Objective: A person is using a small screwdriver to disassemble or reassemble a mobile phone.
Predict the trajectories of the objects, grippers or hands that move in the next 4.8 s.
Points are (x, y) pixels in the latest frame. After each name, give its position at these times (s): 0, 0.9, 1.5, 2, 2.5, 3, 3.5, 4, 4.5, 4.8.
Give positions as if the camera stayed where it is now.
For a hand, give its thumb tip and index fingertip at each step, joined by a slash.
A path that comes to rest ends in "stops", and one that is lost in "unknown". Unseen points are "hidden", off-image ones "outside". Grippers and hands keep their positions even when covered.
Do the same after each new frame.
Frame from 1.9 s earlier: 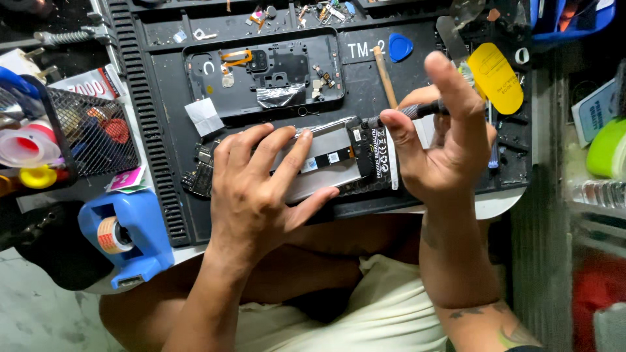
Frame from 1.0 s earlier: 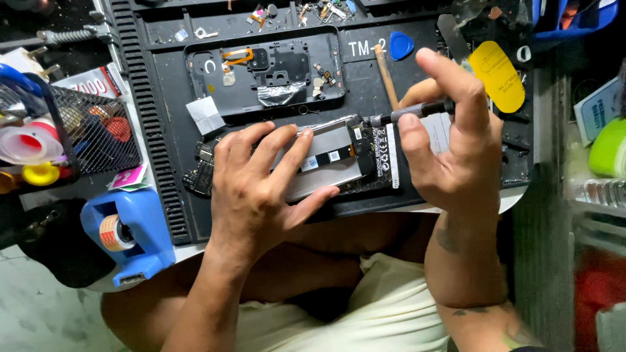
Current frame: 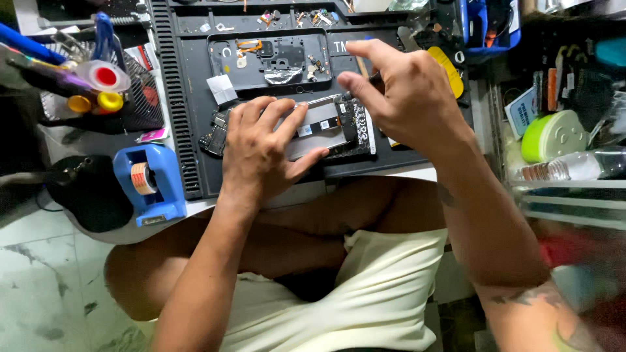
black and silver precision screwdriver: (373, 80) (363, 93) (368, 91) (367, 94) (367, 96) (368, 98) (367, 96) (373, 92) (372, 84) (369, 71)
right hand: (347, 81)/(349, 36) (363, 79)/(341, 48) (359, 83)/(345, 49) (364, 90)/(345, 53) (358, 104)/(343, 68) (363, 83)/(351, 55) (370, 77)/(356, 60) (351, 79)/(379, 96) (351, 66)/(357, 68) (360, 74)/(377, 43)

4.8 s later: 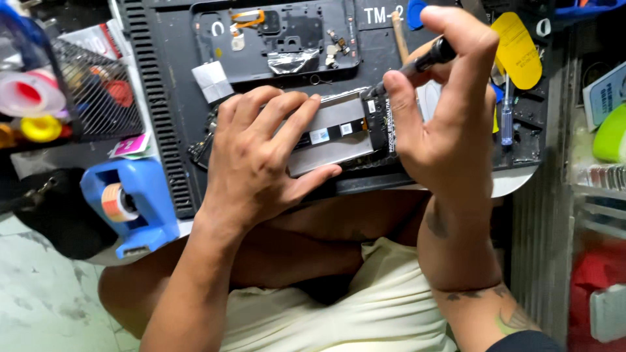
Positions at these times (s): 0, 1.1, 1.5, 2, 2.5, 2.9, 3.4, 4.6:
black and silver precision screwdriver: (415, 67) (433, 82) (433, 82) (429, 86) (478, 76) (459, 82) (448, 90) (459, 80)
left hand: (344, 167)/(316, 100) (344, 162)/(316, 98) (344, 166)/(320, 99) (344, 166)/(320, 104) (345, 148)/(326, 102) (360, 140)/(343, 105) (355, 137)/(343, 102) (351, 139)/(342, 104)
right hand: (399, 70)/(432, 23) (420, 62)/(435, 42) (426, 65)/(432, 42) (409, 84)/(428, 37) (479, 70)/(503, 22) (459, 74)/(479, 28) (440, 93)/(453, 44) (456, 74)/(476, 33)

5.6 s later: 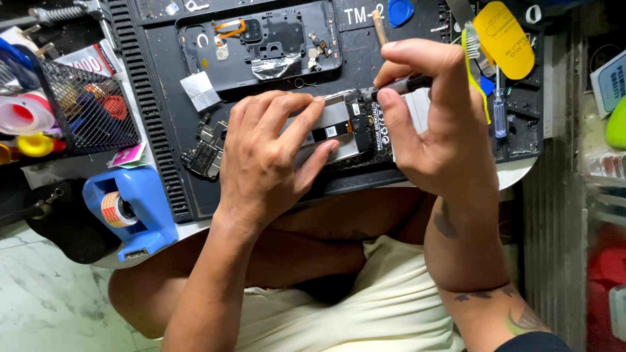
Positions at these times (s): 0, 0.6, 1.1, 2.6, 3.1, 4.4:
black and silver precision screwdriver: (403, 87) (409, 69) (416, 74) (408, 79) (411, 75) (397, 78)
right hand: (386, 90)/(392, 53) (389, 52)/(409, 8) (377, 60)/(406, 28) (390, 46)/(415, 26) (401, 47)/(427, 20) (390, 69)/(409, 25)

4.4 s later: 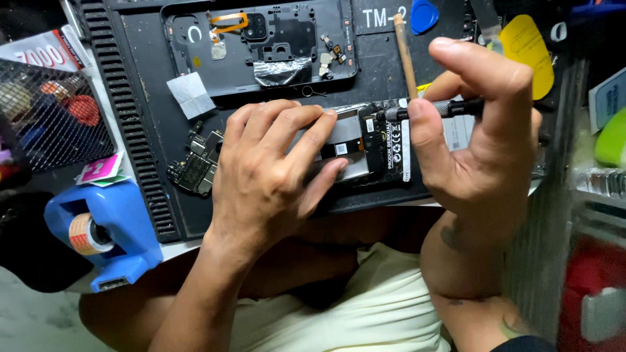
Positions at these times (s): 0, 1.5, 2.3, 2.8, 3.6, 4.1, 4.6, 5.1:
black and silver precision screwdriver: (433, 110) (411, 137) (432, 127) (434, 128) (432, 130) (428, 134) (437, 122) (439, 115)
left hand: (343, 155)/(329, 116) (323, 204)/(271, 135) (322, 206)/(273, 135) (322, 206)/(273, 139) (319, 207)/(270, 139) (325, 206)/(264, 138) (324, 199)/(272, 138) (323, 198)/(272, 138)
right hand: (425, 98)/(456, 52) (374, 146)/(386, 132) (399, 142)/(437, 96) (396, 144)/(438, 102) (394, 141)/(427, 99) (393, 148)/(407, 119) (402, 139)/(416, 110) (401, 137)/(410, 109)

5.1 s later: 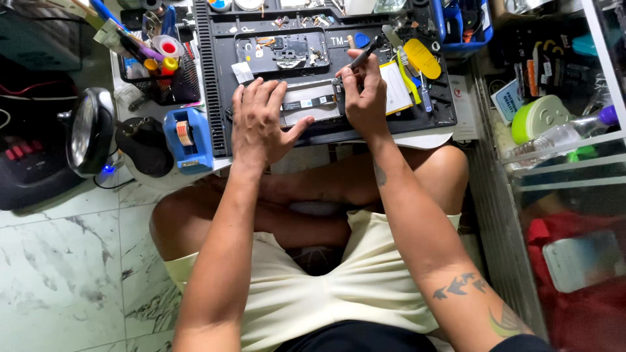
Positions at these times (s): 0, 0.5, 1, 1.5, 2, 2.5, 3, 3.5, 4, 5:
left hand: (312, 118)/(284, 83) (312, 118)/(284, 83) (311, 120)/(283, 85) (310, 119)/(284, 85) (313, 118)/(287, 84) (308, 101)/(287, 72) (310, 103)/(283, 69) (305, 94)/(283, 70) (301, 95)/(282, 72) (301, 92)/(283, 74)
right hand: (346, 71)/(348, 58) (346, 70)/(348, 59) (347, 72)/(348, 62) (348, 71)/(347, 65) (352, 73)/(350, 67) (346, 68)/(346, 65) (343, 65)/(345, 50) (344, 66)/(381, 30) (344, 70)/(370, 29) (347, 39)/(364, 53)

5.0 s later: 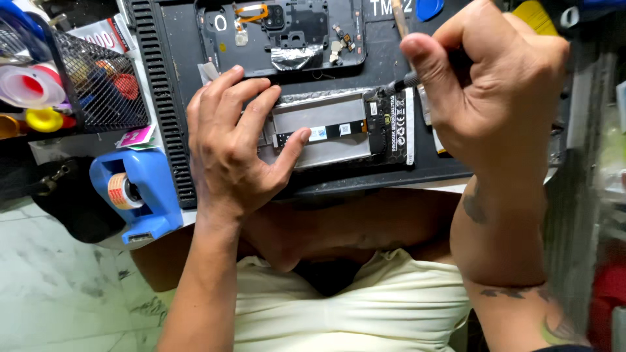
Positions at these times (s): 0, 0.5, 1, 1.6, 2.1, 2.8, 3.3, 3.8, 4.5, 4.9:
black and silver precision screwdriver: (425, 74) (426, 79) (427, 78) (428, 76) (438, 71) (440, 74) (439, 68) (444, 66) (497, 70) (471, 58)
right hand: (405, 39)/(437, 65) (424, 43)/(428, 66) unknown

